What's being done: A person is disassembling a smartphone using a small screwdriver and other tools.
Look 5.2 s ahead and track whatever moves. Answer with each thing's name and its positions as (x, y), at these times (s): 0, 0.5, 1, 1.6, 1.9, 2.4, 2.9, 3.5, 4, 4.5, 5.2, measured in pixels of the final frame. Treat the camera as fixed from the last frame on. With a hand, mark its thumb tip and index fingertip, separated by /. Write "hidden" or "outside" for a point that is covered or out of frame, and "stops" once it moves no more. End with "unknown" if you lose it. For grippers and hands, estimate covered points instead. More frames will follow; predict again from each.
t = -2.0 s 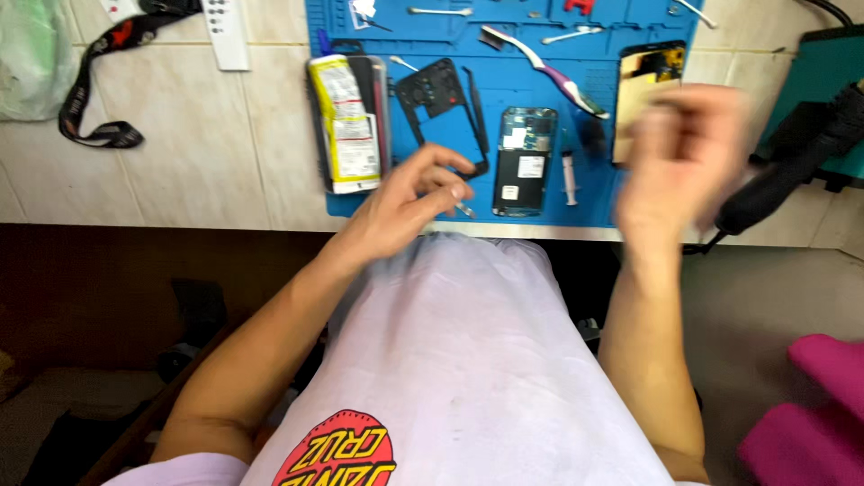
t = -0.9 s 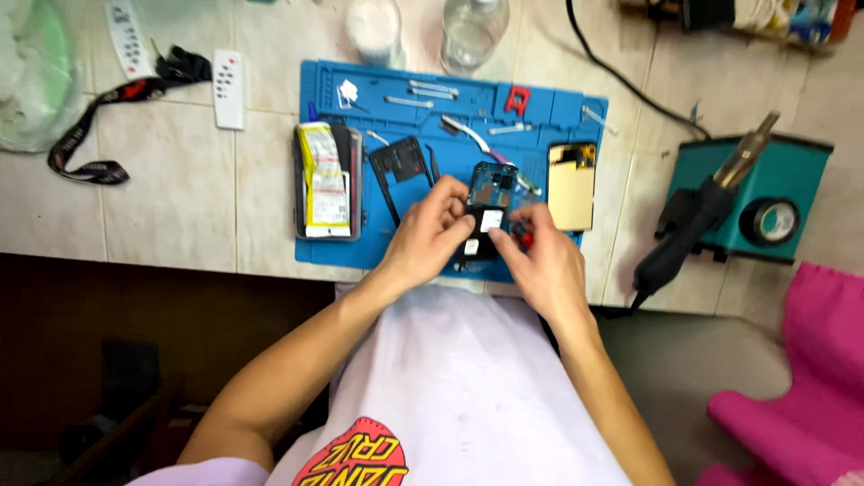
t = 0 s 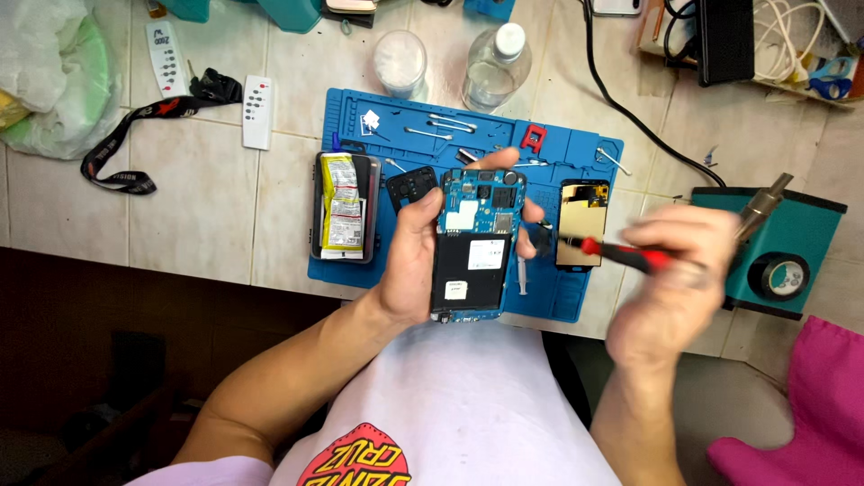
opened smartphone with blue circuit board: (475, 246) (476, 251) (488, 256) (487, 255) (488, 255) (487, 254) (486, 269) stops
red and black screwdriver: (624, 254) (654, 219) (620, 274) (614, 264) (617, 264) (612, 265) (605, 261) (600, 260) (591, 256) (589, 253) (588, 261)
left hand: (439, 191)/(513, 156) (433, 182)/(514, 177) (472, 197)/(531, 187) (475, 205)/(527, 188) (479, 204)/(529, 189) (485, 212)/(528, 195) (481, 226)/(531, 205) (481, 227)/(530, 210) (474, 219)/(524, 204) (466, 214)/(522, 199) (473, 218)/(528, 203)
right hand: (694, 276)/(632, 236) (662, 272)/(697, 265) (655, 291)/(698, 297) (652, 274)/(693, 283) (653, 274)/(693, 286) (672, 287)/(675, 278) (631, 260)/(660, 265) (618, 256)/(666, 259) (602, 270)/(649, 248) (611, 268)/(637, 238) (611, 272)/(639, 254)

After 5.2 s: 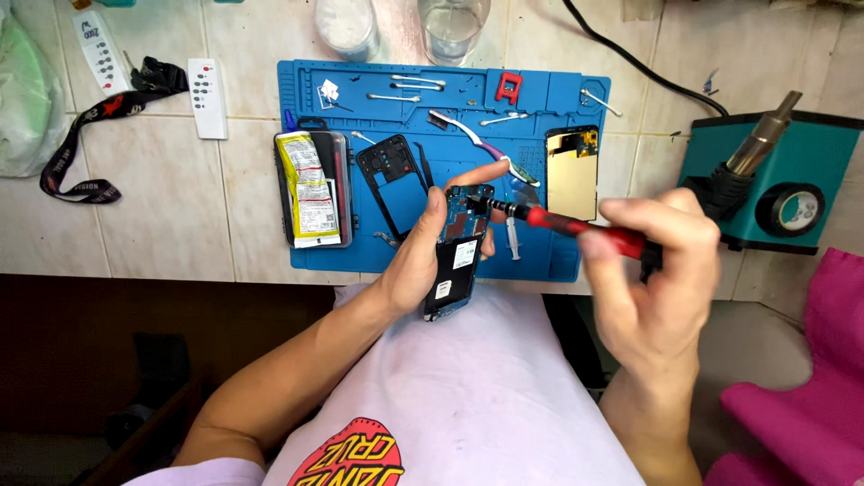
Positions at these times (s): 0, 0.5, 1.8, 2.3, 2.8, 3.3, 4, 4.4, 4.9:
opened smartphone with blue circuit board: (458, 250) (450, 248) (459, 244) (459, 243) (462, 243) (461, 243) (464, 240) (461, 225) (468, 225)
red and black screwdriver: (567, 225) (559, 217) (568, 213) (567, 208) (568, 211) (564, 210) (576, 212) (582, 212) (570, 207)
left hand: (435, 192)/(501, 167) (427, 186)/(490, 165) (438, 177)/(501, 160) (435, 175)/(500, 158) (437, 175)/(502, 157) (436, 173)/(501, 156) (439, 169)/(502, 153) (440, 178)/(485, 167) (463, 192)/(481, 168)
right hand: (592, 234)/(621, 211) (570, 228)/(590, 202) (578, 220)/(621, 192) (572, 229)/(617, 194) (584, 223)/(619, 197) (585, 220)/(610, 210) (600, 223)/(619, 210) (616, 225)/(625, 217) (613, 217)/(607, 208)

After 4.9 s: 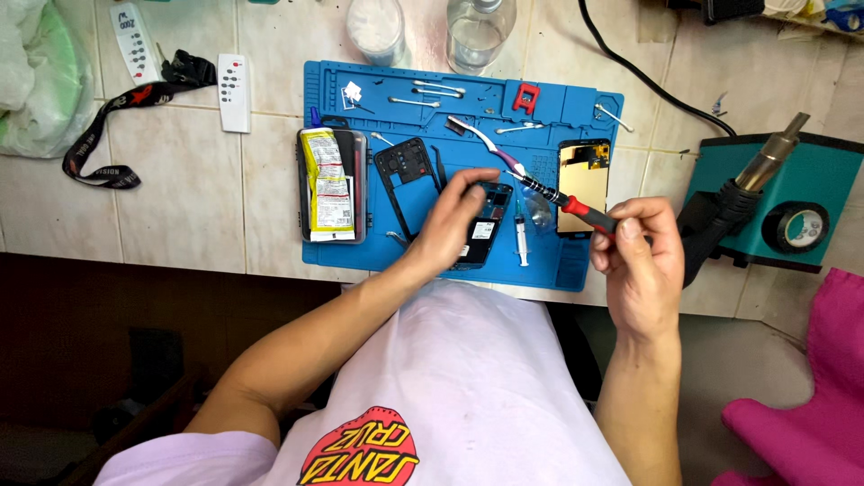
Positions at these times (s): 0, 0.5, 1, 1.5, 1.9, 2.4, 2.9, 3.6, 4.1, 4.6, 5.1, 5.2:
red and black screwdriver: (583, 211) (577, 212) (578, 207) (575, 206) (574, 205) (571, 201) (569, 202) (568, 200) (566, 199) (579, 187) (598, 191) (593, 185)
black curved tweezers: (439, 166) (439, 166) (439, 166) (439, 166) (439, 166) (437, 181) (441, 185) (441, 185) (441, 185) (442, 202) (438, 208) (438, 211)
black plastic phone midframe: (410, 185) (410, 185) (413, 190) (413, 188) (413, 188) (414, 188) (418, 185) (402, 203) stops
thin silver metal tool: (397, 238) (397, 238) (397, 238) (397, 238) (397, 238) (397, 238) (397, 238) (428, 263) (419, 250) (409, 236) stops
left hand: (479, 192)/(497, 170) (486, 221)/(490, 182) (452, 188)/(449, 149) (447, 192)/(428, 167) (448, 191)/(425, 141) (445, 207)/(424, 151) (442, 189)/(442, 144) (418, 261)/(421, 254) (429, 213)/(417, 208) (432, 188)/(424, 162) (425, 188)/(423, 180) (426, 195)/(424, 187)
right hand: (626, 221)/(619, 213) (622, 216)/(609, 210) (619, 212)/(607, 209) (615, 210)/(604, 209) (614, 208)/(604, 207) (610, 206)/(601, 205) (608, 206)/(600, 205) (605, 204)/(597, 204) (603, 202)/(594, 201) (621, 189)/(610, 189) (639, 192)/(622, 189) (636, 196)/(618, 193)

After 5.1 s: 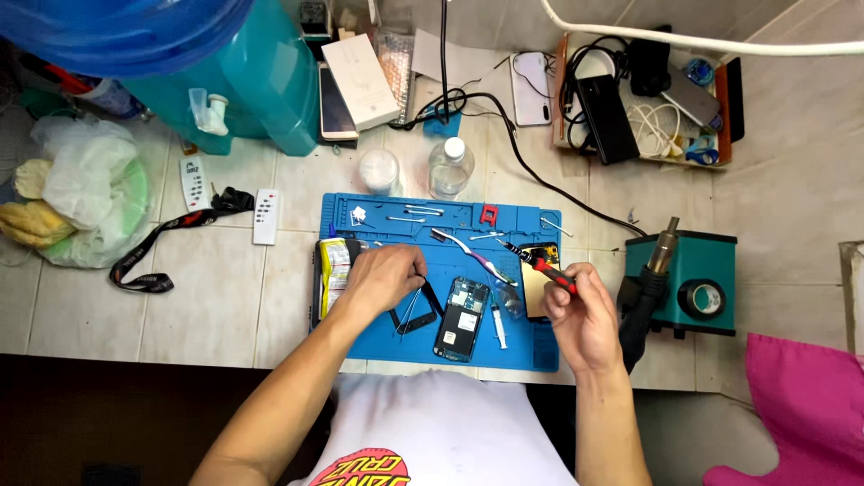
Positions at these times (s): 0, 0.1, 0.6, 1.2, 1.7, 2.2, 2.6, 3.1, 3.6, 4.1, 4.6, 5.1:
red and black screwdriver: (552, 274) (547, 269) (530, 282) (520, 275) (482, 285) (480, 287) (473, 296) (475, 289) (459, 268) (448, 270) (441, 279) (447, 278)
black curved tweezers: (431, 296) (430, 296) (467, 284) (487, 283) (489, 307) hidden hidden hidden (489, 290) (521, 281) (541, 289) (533, 286)
left hand: (419, 280)/(417, 274) (420, 284)/(419, 278) (453, 265)/(451, 247) (485, 269)/(487, 252) (476, 276)/(497, 268) (464, 273)/(486, 276) (466, 278)/(486, 289) (467, 273)/(487, 282) (458, 256)/(478, 258) (461, 274)/(461, 267) (460, 280)/(451, 271) (455, 273)/(470, 264)
right hand: (581, 273)/(569, 272) (579, 275)/(566, 274) (556, 287)/(545, 285) (539, 286)/(527, 279) (493, 306)/(493, 277) (507, 285)/(490, 280) (473, 305)/(465, 303) (473, 298)/(461, 297) (496, 281)/(488, 278) (533, 278)/(515, 274) (528, 288)/(534, 274) (538, 290)/(531, 288)

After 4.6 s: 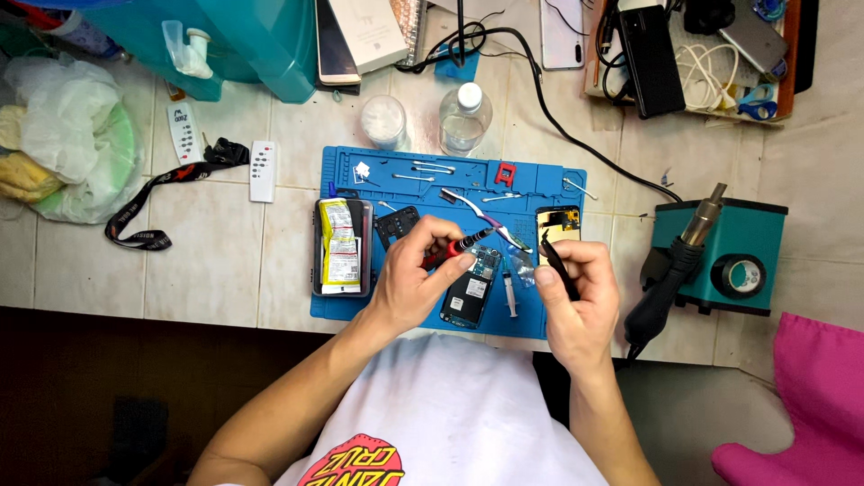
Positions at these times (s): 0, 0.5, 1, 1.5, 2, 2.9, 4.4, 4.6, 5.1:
black curved tweezers: (558, 266) (549, 261) (535, 259) (526, 258) (523, 256) (522, 251) stops
left hand: (468, 253)/(458, 243) (462, 247)/(480, 237) stops
right hand: (543, 264)/(551, 248) (555, 267)/(546, 263) (545, 267)/(539, 262) (531, 267)/(519, 263) (529, 265)/(517, 264) (528, 263)/(520, 262) stops

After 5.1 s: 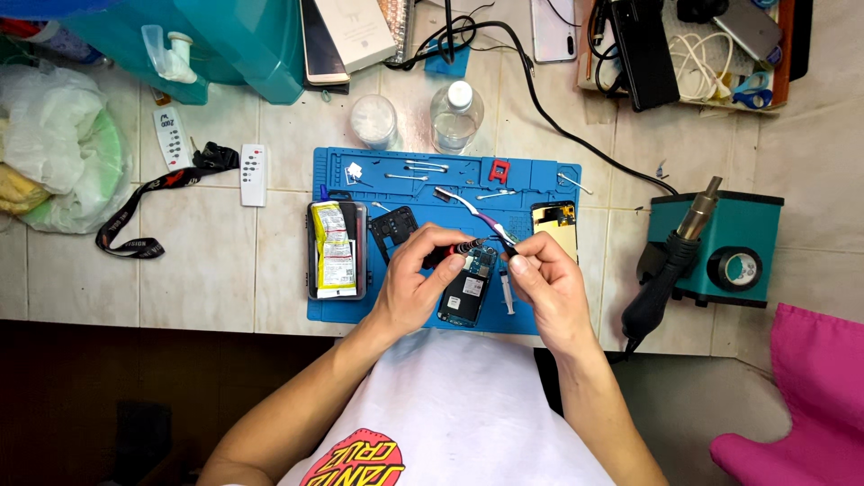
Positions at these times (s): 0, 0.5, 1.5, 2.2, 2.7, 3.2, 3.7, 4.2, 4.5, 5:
red and black screwdriver: (444, 251) (444, 251) (424, 251) (418, 234) (418, 230) (424, 235) (441, 272) (484, 257) (503, 270) (505, 261)
black curved tweezers: (510, 250) (511, 250) (519, 253) (526, 197) (523, 196) (533, 218) (512, 250) (498, 281) hidden hidden
left hand: (461, 252)/(472, 236) (460, 250)/(471, 237) (434, 249)/(442, 239) (423, 234)/(433, 223) (423, 231)/(432, 221) (428, 234)/(436, 224) (443, 261)/(446, 249) (445, 267)/(450, 243) (442, 282)/(442, 254) (454, 271)/(445, 248)
right hand: (514, 258)/(507, 257) (514, 257)/(509, 256) (509, 248)/(512, 250) (526, 197)/(529, 202) (521, 196)/(527, 200) (529, 224)/(537, 219) (503, 246)/(503, 255) (479, 277)/(480, 283) (495, 281)/(486, 286) (503, 270)/(491, 280)

